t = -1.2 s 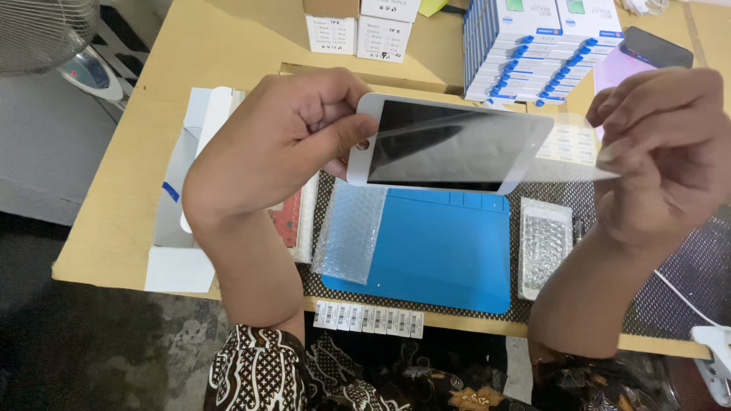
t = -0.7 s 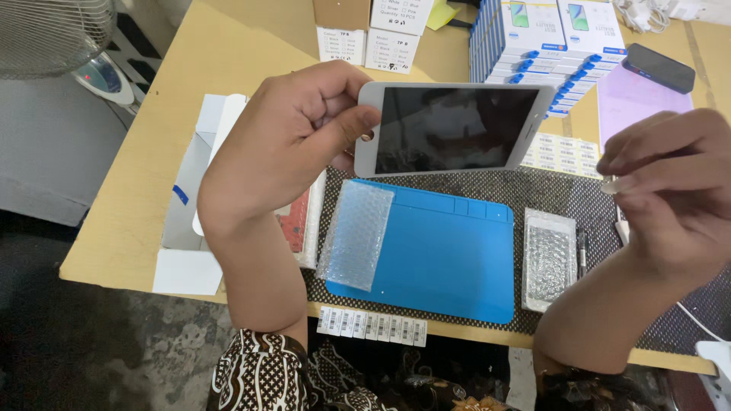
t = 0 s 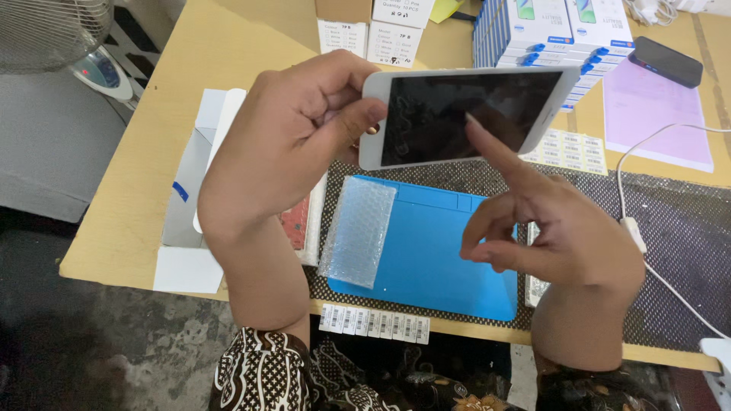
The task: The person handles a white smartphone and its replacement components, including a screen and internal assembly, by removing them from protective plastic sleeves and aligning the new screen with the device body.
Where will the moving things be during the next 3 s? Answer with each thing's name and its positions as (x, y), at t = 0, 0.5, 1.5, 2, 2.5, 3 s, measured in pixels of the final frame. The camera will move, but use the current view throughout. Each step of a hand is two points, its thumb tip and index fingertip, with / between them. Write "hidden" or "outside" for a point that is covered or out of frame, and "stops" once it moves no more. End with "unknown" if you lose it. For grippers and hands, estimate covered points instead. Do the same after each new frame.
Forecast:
white smartphone screen: (466, 116) (495, 70) (545, 92) (512, 117) (503, 109) (510, 111)
left hand: (385, 102)/(392, 105) (387, 75)/(392, 77) (510, 117)/(494, 19) (493, 91)/(488, 98) (463, 56)/(444, 111) (490, 77)/(505, 68)
right hand: (473, 251)/(470, 130) (503, 191)/(485, 141) (516, 176)/(507, 152) (495, 183)/(494, 184) (496, 180)/(496, 184) (501, 173)/(498, 173)

